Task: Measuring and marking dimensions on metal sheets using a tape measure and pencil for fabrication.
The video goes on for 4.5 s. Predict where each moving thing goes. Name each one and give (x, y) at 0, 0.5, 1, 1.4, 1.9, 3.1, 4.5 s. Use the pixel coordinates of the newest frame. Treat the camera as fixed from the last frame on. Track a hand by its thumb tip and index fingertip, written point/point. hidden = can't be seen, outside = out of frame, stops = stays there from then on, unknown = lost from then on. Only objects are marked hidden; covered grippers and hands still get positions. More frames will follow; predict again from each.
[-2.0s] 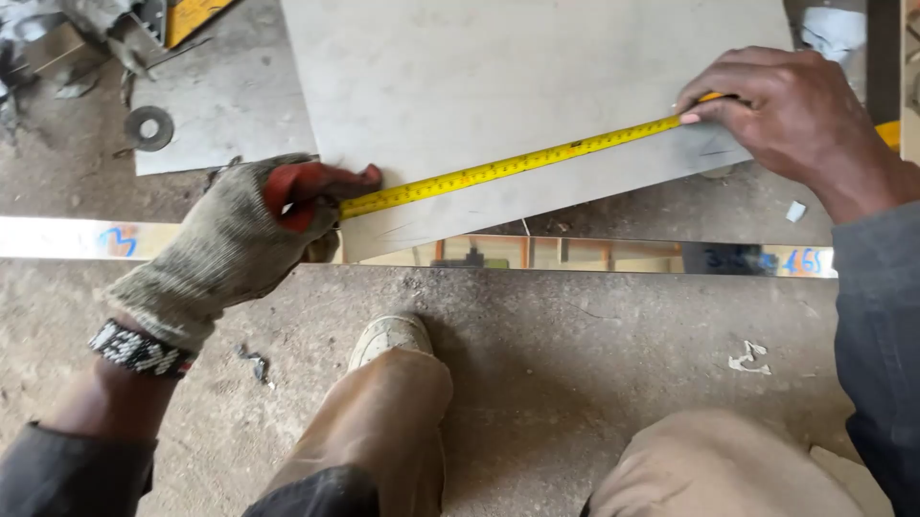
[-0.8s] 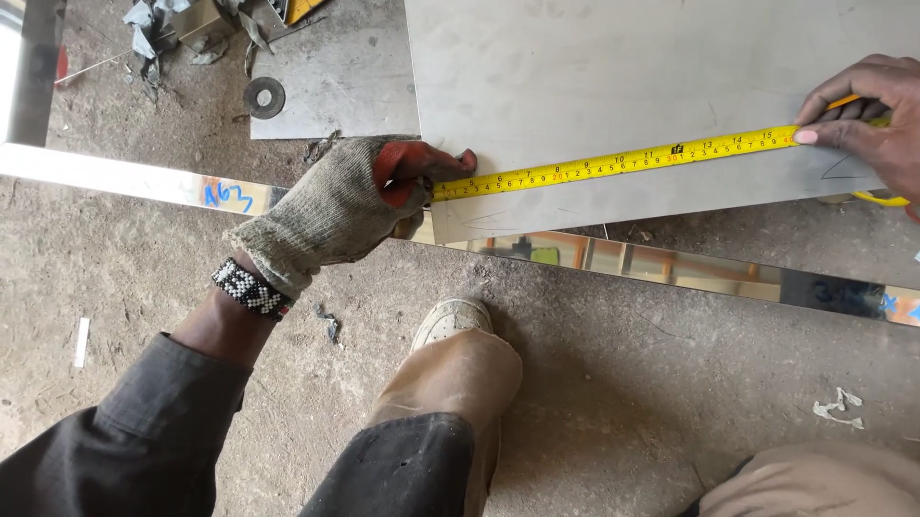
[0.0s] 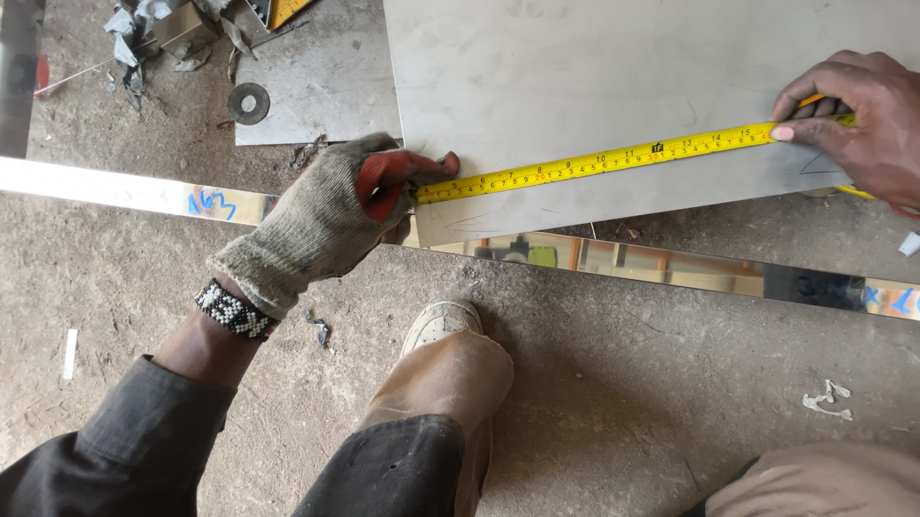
yellow tape measure: (611, 161) (628, 157) (532, 173) (588, 164) (600, 161) (597, 161) (592, 157)
short yellow pencil: (811, 101) (807, 103) (810, 103) (811, 102) (919, 97) (852, 126) (858, 131)
left hand: (410, 181)/(451, 161) (422, 188)/(460, 155) (761, 144)/(781, 101) (784, 123)/(793, 100) (778, 122)/(790, 103) (780, 119)/(798, 95) (755, 131)/(780, 103)
right hand: (776, 128)/(777, 122) (778, 132)/(776, 126) (783, 134)/(781, 121) (797, 130)/(795, 116) (881, 107)/(869, 103) (839, 124)/(821, 131) (837, 130)/(812, 145)

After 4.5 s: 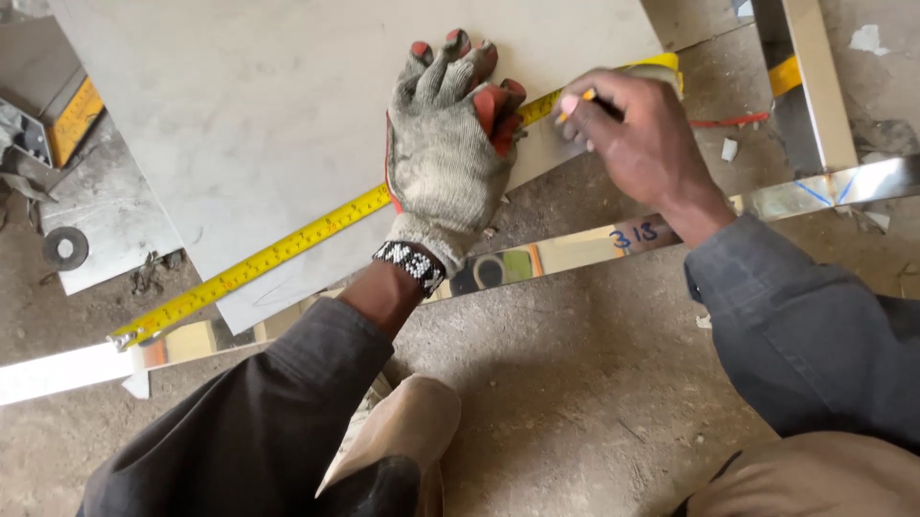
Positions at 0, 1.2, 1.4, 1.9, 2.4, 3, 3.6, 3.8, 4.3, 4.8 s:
right hand: (565, 103)/(558, 119) (559, 96)/(563, 113) (572, 87)/(565, 97) (573, 88)/(561, 92) (574, 88)/(562, 92) (571, 93)/(561, 99) stops

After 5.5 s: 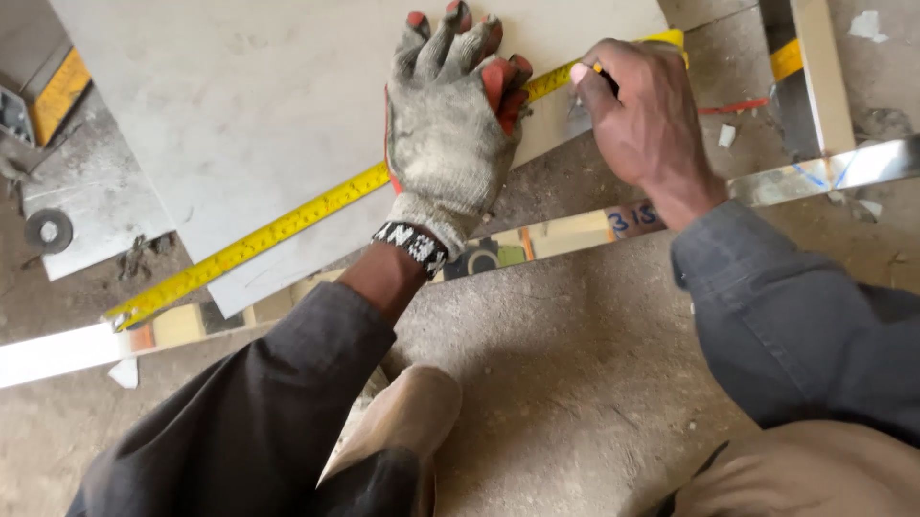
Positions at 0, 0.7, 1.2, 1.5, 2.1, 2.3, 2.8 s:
yellow tape measure: (377, 177) (379, 175) (380, 175) (379, 175) (378, 172) (374, 169) (531, 65)
short yellow pencil: (594, 69) (587, 74) (621, 49) (722, 13) (749, 26) (756, 29) (753, 10)
left hand: (513, 97)/(522, 69) (517, 93)/(523, 67) (514, 89)/(524, 69) (518, 88)/(522, 69) (519, 74)/(521, 64) (514, 80)/(516, 70) (492, 51)/(505, 52)
right hand: (572, 68)/(597, 99) (567, 74)/(565, 75) (602, 43)/(588, 55) (713, 4)/(689, 2) (663, 105)/(681, 49) (708, 59)/(732, 11) (753, 53)/(719, 14)

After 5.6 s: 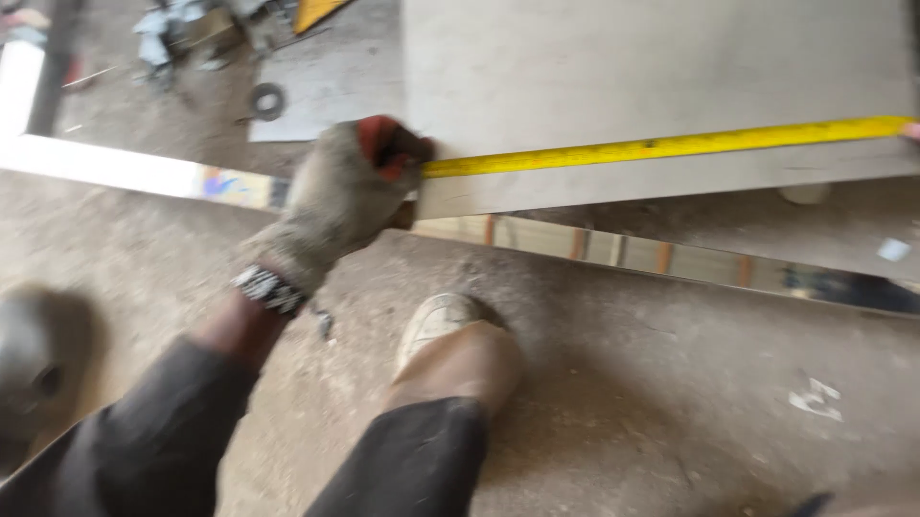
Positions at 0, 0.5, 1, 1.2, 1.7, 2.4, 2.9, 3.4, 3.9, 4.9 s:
yellow tape measure: (661, 146) (690, 147) (716, 144) (716, 143) (715, 142) (716, 140) (704, 142) (694, 142) (700, 143) outside
left hand: (400, 161)/(420, 146) (415, 177)/(439, 162) (414, 165)/(443, 157) (419, 165)/(445, 158) (411, 168)/(447, 158) (413, 168)/(446, 159) (410, 173)/(436, 164) (405, 175)/(435, 164) (401, 170)/(434, 162) (482, 89)/outside

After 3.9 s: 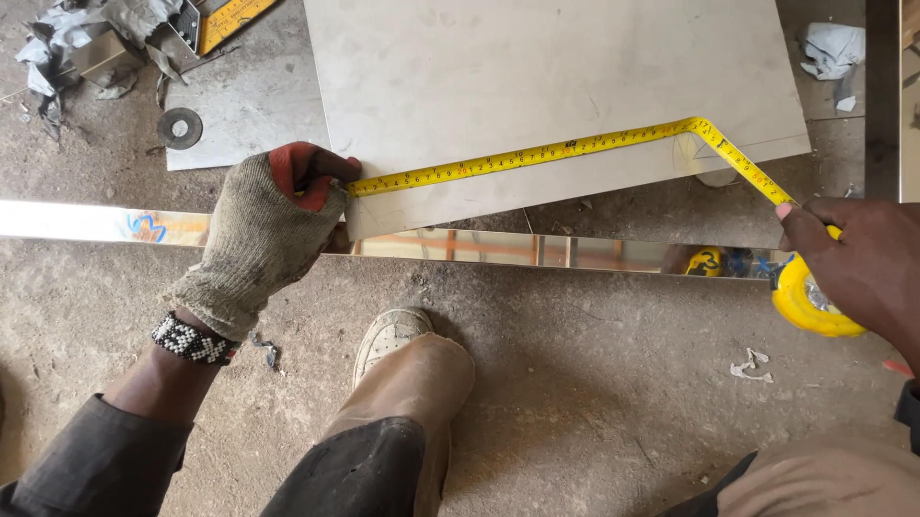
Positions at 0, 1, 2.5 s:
yellow tape measure: (618, 139) outside (810, 71)
large grey metal sheet: (549, 75) (549, 75) (537, 12)
left hand: (325, 189)/(360, 178) (400, 101)/(365, 5) (327, 44)/(338, 50)
right hand: (791, 204)/(790, 250) outside/(888, 208) (819, 53)/(822, 63)

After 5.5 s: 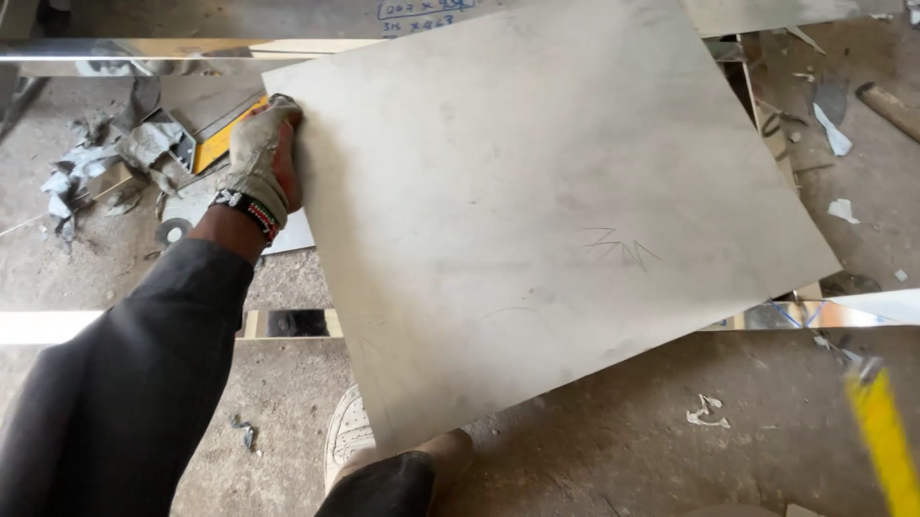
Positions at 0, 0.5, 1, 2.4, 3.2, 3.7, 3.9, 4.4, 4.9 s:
yellow tape measure: hidden (600, 146) (470, 77) (412, 44) (419, 82) (427, 112) (438, 135) (430, 139) (387, 81)
short yellow pencil: hidden hidden hidden outside (573, 12) (606, 215) (589, 221) (568, 141) hidden
large grey metal sheet: (539, 208) (531, 201) (485, 185) (456, 145) stops
left hand: (302, 121)/(280, 119) (326, 147)/(326, 155) (292, 129)/(288, 111) (277, 69)/(306, 58) (308, 131)/(322, 111) (313, 156)/(344, 135) (321, 169)/(349, 144) (348, 160)/(358, 150) (232, 80)/(254, 43)

